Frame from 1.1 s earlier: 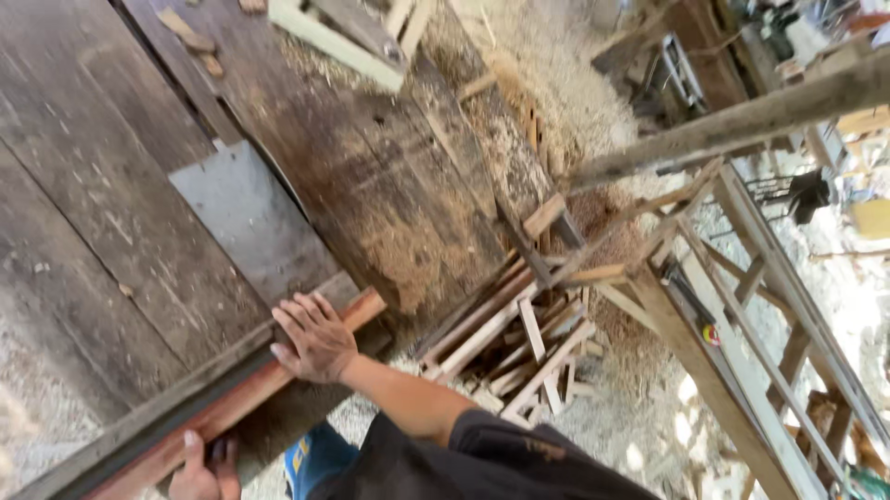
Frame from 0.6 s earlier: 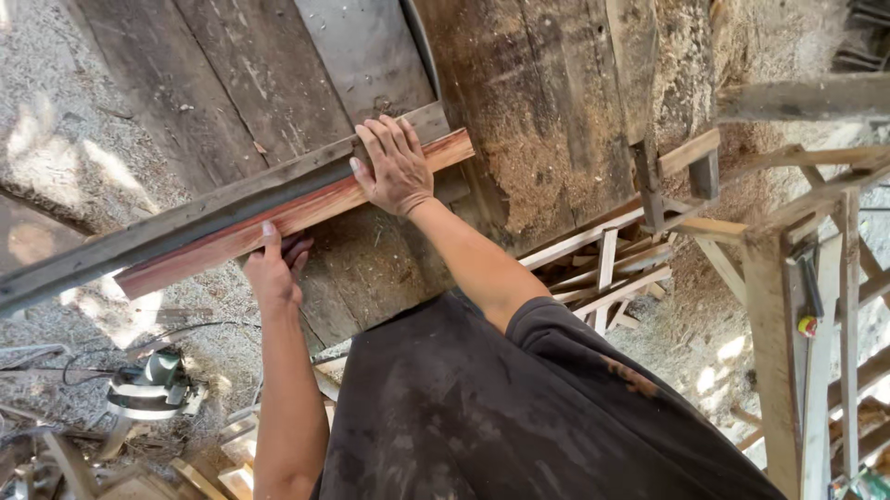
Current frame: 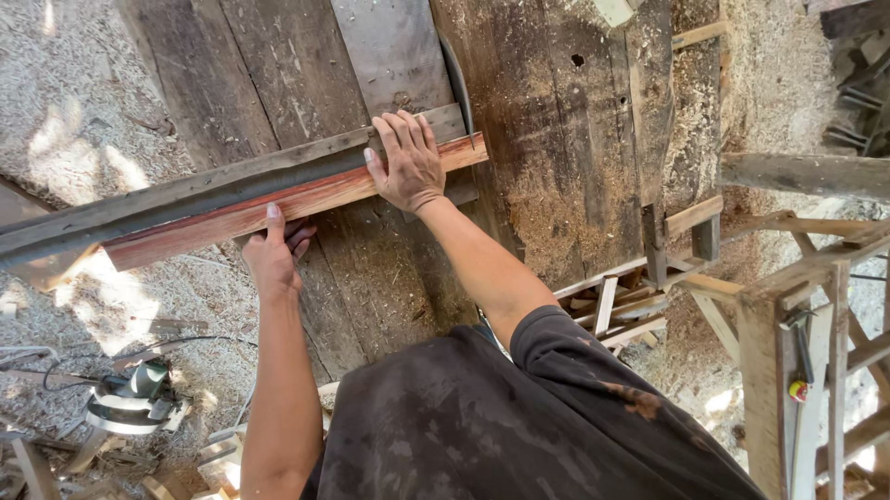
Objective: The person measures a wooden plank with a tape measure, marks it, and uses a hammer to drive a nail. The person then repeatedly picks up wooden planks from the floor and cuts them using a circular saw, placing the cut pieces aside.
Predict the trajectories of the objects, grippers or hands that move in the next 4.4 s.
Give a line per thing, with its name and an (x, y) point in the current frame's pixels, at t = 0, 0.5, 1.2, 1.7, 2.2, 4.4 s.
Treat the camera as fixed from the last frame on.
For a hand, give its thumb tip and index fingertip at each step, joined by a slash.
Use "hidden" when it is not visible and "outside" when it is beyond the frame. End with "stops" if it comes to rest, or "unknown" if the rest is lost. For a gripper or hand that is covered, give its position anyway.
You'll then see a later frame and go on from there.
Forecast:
reddish wooden plank: (296, 203) (317, 246) (629, 284) (503, 235) (477, 249) (617, 285)
long grey wooden sliding saw fence: (225, 186) (224, 238) (265, 356) (265, 356) (276, 351) (283, 294)
left hand: (272, 206)/(286, 213) (293, 246)/(302, 251) (516, 344)/(490, 299) (417, 260)/(385, 253) (397, 276)/(371, 269) (239, 492)/(255, 481)
right hand: (366, 148)/(373, 110) (383, 198)/(391, 165) (703, 281)/(698, 229) (555, 212)/(535, 207) (434, 290)/(423, 307) (601, 278)/(625, 257)

